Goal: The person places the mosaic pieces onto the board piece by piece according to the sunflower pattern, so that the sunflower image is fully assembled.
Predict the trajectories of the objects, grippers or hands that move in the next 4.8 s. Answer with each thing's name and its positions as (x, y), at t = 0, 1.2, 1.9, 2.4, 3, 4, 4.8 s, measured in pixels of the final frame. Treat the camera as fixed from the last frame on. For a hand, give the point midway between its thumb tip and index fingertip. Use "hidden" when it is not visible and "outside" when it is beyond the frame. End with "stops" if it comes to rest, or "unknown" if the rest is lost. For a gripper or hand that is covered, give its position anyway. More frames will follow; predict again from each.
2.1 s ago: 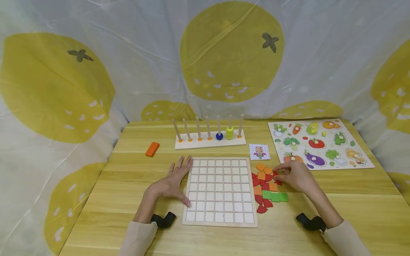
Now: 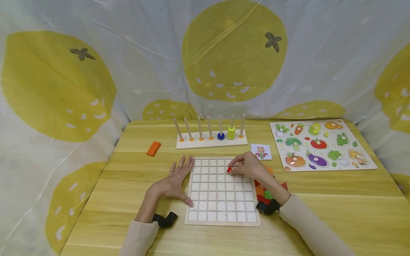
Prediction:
right hand: (225, 171) (223, 171) (225, 168) (254, 168) (257, 167) (254, 167) (253, 167)

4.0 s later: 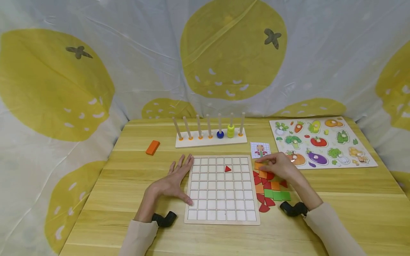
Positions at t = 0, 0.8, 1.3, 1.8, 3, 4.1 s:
orange square tile: (259, 166) (259, 165) (261, 168) (259, 166) (257, 165) (222, 167)
right hand: (254, 165) (253, 165) (255, 170) (254, 167) (255, 167) (219, 169)

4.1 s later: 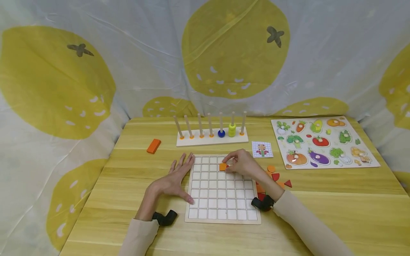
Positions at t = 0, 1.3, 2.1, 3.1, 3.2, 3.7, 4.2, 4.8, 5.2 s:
red triangle tile: (257, 173) (257, 173) (258, 172) (259, 171) (259, 171) (259, 171) (259, 170) (224, 165) (214, 166)
right hand: (220, 168) (245, 164) (254, 169) (255, 171) (255, 171) (255, 172) (256, 171) (221, 167) (210, 168)

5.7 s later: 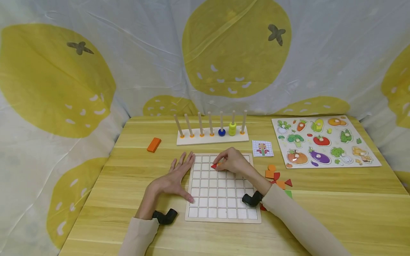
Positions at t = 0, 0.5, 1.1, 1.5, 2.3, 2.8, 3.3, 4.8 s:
orange square tile: (270, 174) (270, 174) (270, 174) (270, 174) (270, 173) (269, 174) (268, 175) (231, 173)
right hand: (210, 167) (210, 168) (210, 167) (227, 168) (262, 176) (264, 175) (265, 176) (229, 175)

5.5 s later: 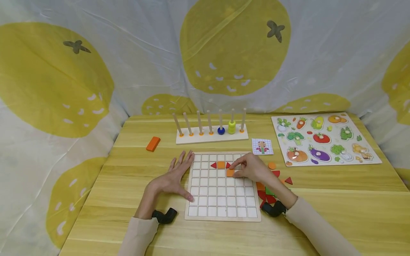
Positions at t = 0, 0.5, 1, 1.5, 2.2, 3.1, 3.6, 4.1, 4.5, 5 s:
orange round tile: (272, 166) (272, 166) (272, 166) (272, 166) (269, 167) (267, 169) (236, 170) (223, 173) stops
right hand: (227, 174) (227, 173) (252, 169) (270, 165) (264, 168) (263, 170) (232, 172) (217, 174) stops

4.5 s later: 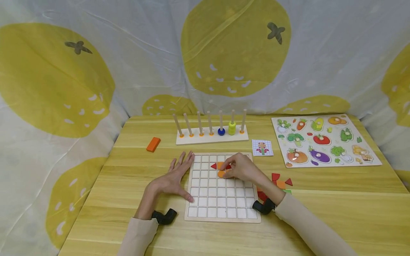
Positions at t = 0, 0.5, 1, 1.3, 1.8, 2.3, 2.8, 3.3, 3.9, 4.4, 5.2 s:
red triangle tile: (267, 182) (267, 182) (267, 182) (267, 182) (267, 182) (267, 178) (266, 177) (265, 175) (265, 176) (253, 176) (230, 182)
right hand: (218, 175) (216, 175) (225, 172) (250, 173) (262, 179) (263, 177) (260, 177) (259, 176) (259, 177) (247, 177) (225, 184)

